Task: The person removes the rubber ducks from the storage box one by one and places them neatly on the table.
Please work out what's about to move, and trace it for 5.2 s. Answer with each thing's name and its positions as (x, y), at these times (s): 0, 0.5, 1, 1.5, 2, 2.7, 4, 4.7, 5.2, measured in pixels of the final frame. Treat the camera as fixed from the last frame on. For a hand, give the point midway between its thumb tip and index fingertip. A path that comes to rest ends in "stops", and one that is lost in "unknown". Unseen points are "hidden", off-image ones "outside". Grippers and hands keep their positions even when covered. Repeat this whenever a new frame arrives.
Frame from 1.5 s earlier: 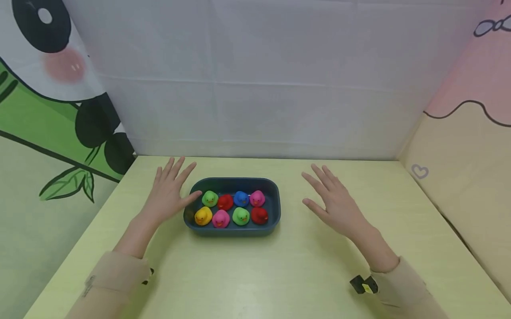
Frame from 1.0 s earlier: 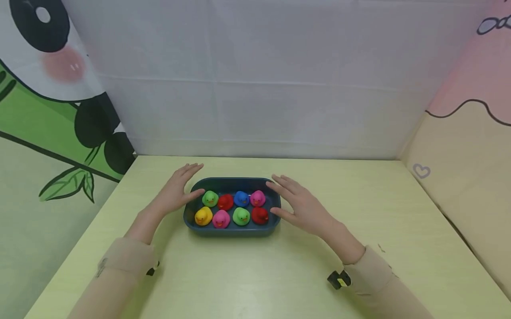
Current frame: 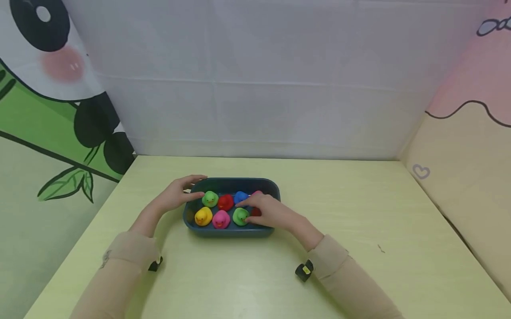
green rubber duck: (240, 216) (242, 217) (243, 216) (255, 209) (278, 195) (301, 182) (303, 177) stops
right hand: (234, 214) (234, 217) (236, 215) (248, 207) (271, 194) (294, 180) (296, 173) stops

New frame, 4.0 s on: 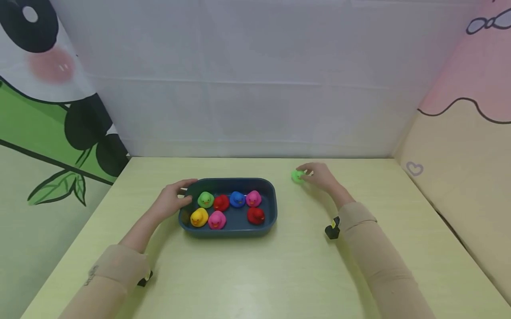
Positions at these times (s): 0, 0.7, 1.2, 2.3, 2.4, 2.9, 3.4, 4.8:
right hand: (291, 172) (292, 173) (291, 169) (278, 177) (275, 180) (261, 195) (254, 206) (251, 213)

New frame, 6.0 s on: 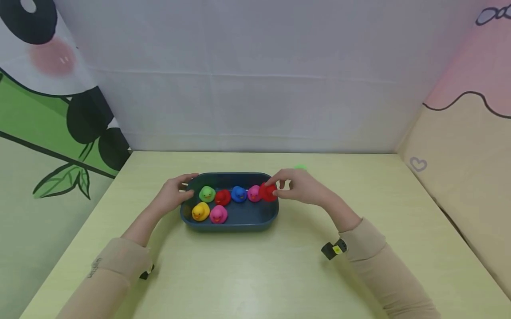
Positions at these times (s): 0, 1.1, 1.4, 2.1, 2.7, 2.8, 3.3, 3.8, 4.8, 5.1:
red rubber duck: (268, 192) (317, 166) (323, 164) (322, 168) (319, 172) stops
right hand: (264, 189) (313, 165) (318, 163) (317, 167) (313, 168) (312, 169) (312, 168) (314, 163) (301, 157) (292, 160)

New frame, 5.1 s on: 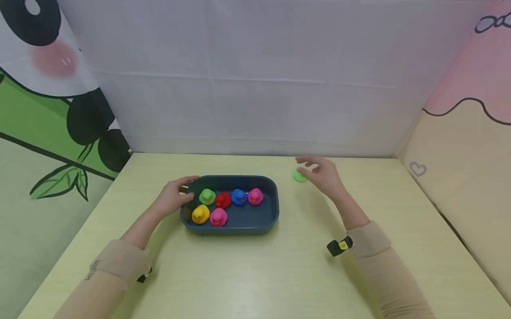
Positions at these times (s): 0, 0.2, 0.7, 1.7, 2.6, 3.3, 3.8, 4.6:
pink rubber duck: (255, 197) (255, 197) (255, 197) (255, 197) (255, 197) (255, 197) (259, 193) (269, 184)
right hand: (290, 164) (284, 167) (269, 178) (251, 189) (247, 194) (247, 194) (252, 189) (261, 181)

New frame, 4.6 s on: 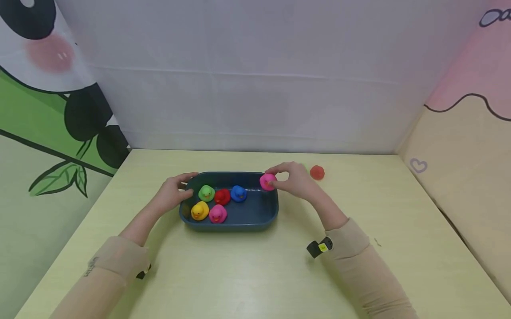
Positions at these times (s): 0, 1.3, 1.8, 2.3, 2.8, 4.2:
pink rubber duck: (268, 182) (321, 155) (340, 151) (345, 155) (344, 164) (335, 174)
right hand: (261, 178) (314, 153) (334, 149) (340, 154) (339, 163) (331, 170)

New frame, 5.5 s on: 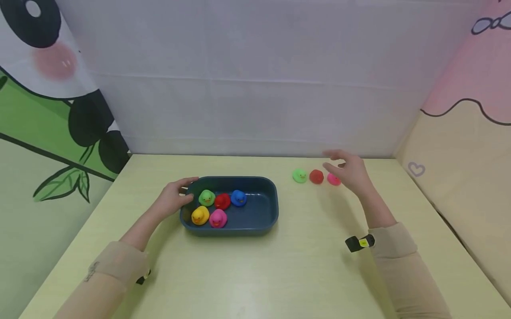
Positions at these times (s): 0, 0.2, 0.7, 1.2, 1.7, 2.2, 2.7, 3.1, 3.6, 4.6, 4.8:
pink rubber duck: (218, 218) (218, 218) (218, 218) (218, 218) (218, 218) (218, 218) (218, 218) (217, 217) (217, 218) (228, 211) (231, 209)
right hand: (316, 159) (310, 158) (287, 165) (257, 183) (234, 199) (222, 208) (213, 210) (209, 214) (209, 217) (219, 209) (223, 206)

